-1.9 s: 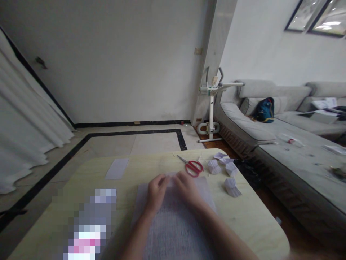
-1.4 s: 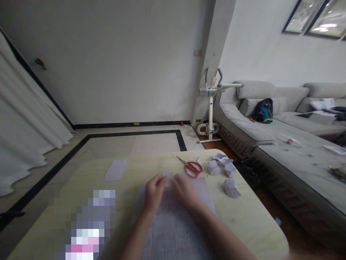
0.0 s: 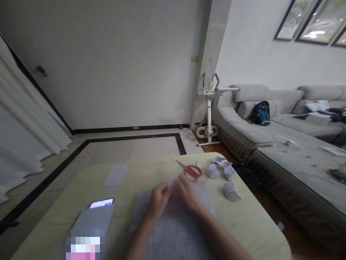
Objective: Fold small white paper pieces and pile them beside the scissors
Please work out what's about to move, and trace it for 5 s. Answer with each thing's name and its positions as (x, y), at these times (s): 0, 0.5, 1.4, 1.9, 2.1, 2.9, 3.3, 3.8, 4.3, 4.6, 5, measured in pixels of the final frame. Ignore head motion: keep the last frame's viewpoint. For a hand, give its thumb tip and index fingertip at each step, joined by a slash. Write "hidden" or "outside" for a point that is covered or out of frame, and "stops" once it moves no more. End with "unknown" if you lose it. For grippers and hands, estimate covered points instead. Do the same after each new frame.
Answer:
left hand: (174, 186)/(170, 194) (173, 187)/(174, 192) (171, 183)/(170, 188) (169, 182)/(169, 185) (170, 183)/(170, 188) (167, 181)/(167, 179) (170, 183)/(170, 184) (164, 180)/(170, 185) (169, 181)/(170, 179) (170, 181)/(172, 182) (167, 180)/(169, 180)
right hand: (177, 180)/(181, 187) (178, 180)/(179, 187) (176, 181)/(177, 188) (174, 183)/(176, 187) (175, 181)/(175, 182) (174, 183)/(175, 183) (176, 184)/(177, 184) (178, 185)/(178, 184) (173, 182)/(173, 183) (174, 181)/(175, 185) (175, 181)/(172, 182)

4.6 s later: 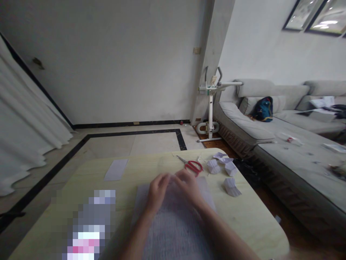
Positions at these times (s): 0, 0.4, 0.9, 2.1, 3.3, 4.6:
left hand: (170, 176)/(172, 177) (168, 175)/(170, 175) (167, 176)/(167, 184) (168, 179)/(168, 170) (168, 179)/(170, 180) (167, 179)/(168, 180)

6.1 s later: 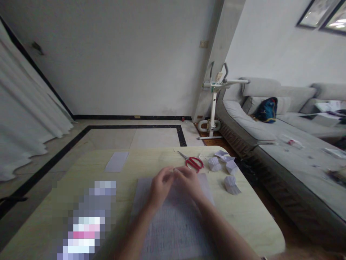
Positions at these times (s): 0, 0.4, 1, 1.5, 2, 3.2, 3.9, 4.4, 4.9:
small white paper piece: (175, 173) (173, 173) (170, 175) (170, 175) (171, 174) (174, 174) (174, 172) (173, 170) (167, 173)
left hand: (175, 175)/(174, 168) (176, 175)/(177, 173) (177, 176)/(176, 175) (175, 174)/(176, 174) (174, 174)/(176, 175) (171, 173)/(173, 178) (171, 172)/(171, 176) (167, 171)/(165, 172) (167, 170)/(167, 173)
right hand: (176, 171)/(173, 172) (177, 169)/(175, 172) (176, 170)/(175, 173) (176, 170)/(175, 174) (177, 171)/(175, 174) (174, 171)/(175, 177) (173, 174)/(178, 180) (174, 174)/(179, 179) (173, 178)/(173, 175)

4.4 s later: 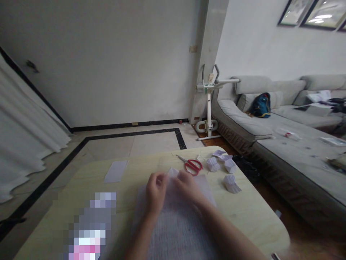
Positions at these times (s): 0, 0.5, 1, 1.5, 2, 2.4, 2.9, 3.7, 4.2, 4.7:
small white paper piece: (172, 174) (166, 178) (172, 182) (172, 182) (172, 180) (169, 182) (174, 181) stops
left hand: (166, 176)/(164, 177) (166, 175)/(167, 178) (170, 179)/(171, 182) (170, 179)/(172, 179) (169, 178)/(172, 175) (165, 175)/(172, 177) (172, 179)/(175, 176) stops
right hand: (174, 178)/(179, 183) (173, 182)/(173, 179) (177, 176)/(176, 178) (177, 177)/(177, 179) (177, 177)/(175, 179) (177, 178)/(175, 180) (177, 175)/(175, 178) (178, 175)/(176, 178) (176, 175)/(174, 178) (175, 175)/(174, 180)

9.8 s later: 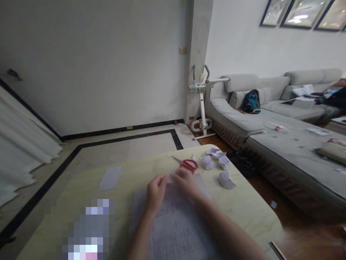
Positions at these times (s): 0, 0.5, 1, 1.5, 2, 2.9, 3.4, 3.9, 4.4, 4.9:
right hand: (173, 175)/(175, 180) (172, 175)/(175, 181) (173, 174)/(170, 170) (171, 176)/(171, 175) (171, 176)/(175, 177) (170, 182)/(170, 184) (169, 181)/(172, 185) (170, 180)/(171, 184) (170, 179)/(172, 181) (171, 177)/(174, 179)

